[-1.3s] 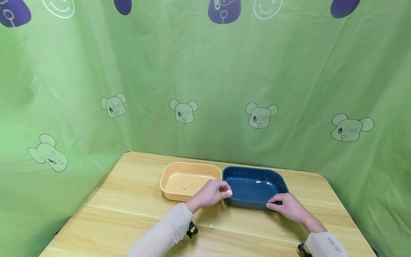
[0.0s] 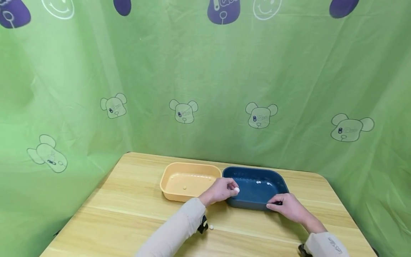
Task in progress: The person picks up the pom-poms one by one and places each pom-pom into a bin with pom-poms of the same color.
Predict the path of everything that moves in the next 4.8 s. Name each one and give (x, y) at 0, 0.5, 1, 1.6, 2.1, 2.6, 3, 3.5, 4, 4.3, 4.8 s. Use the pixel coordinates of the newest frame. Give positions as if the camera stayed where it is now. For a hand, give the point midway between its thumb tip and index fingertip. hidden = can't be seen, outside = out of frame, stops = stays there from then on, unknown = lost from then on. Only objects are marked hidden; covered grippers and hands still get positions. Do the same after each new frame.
left hand: (248, 191) (248, 190) (250, 189) (253, 187) (248, 186) (235, 201) (227, 216) (222, 222) (223, 224) stops

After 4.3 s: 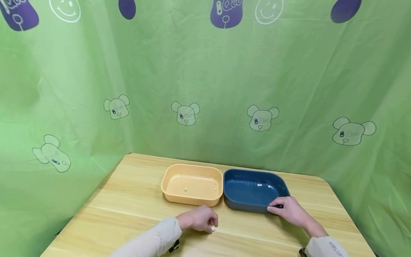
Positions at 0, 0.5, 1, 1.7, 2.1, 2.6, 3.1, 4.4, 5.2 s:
small white pom-pom: (213, 228) (214, 229) (216, 229) (222, 227) (224, 224) (227, 220) (229, 215) (232, 202) (236, 195)
left hand: (223, 228) (224, 228) (226, 230) (231, 228) (234, 225) (237, 221) (239, 215) (243, 202) (246, 196)

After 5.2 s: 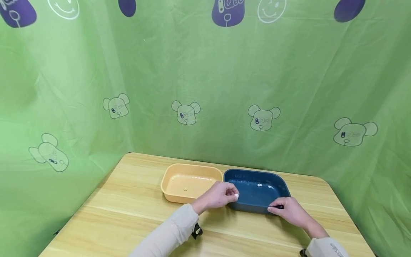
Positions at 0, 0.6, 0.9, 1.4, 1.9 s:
small white pom-pom: (236, 196) (238, 192) (239, 191) (239, 188) (241, 186)
left hand: (247, 196) (248, 192) (249, 192) (250, 189) (252, 187)

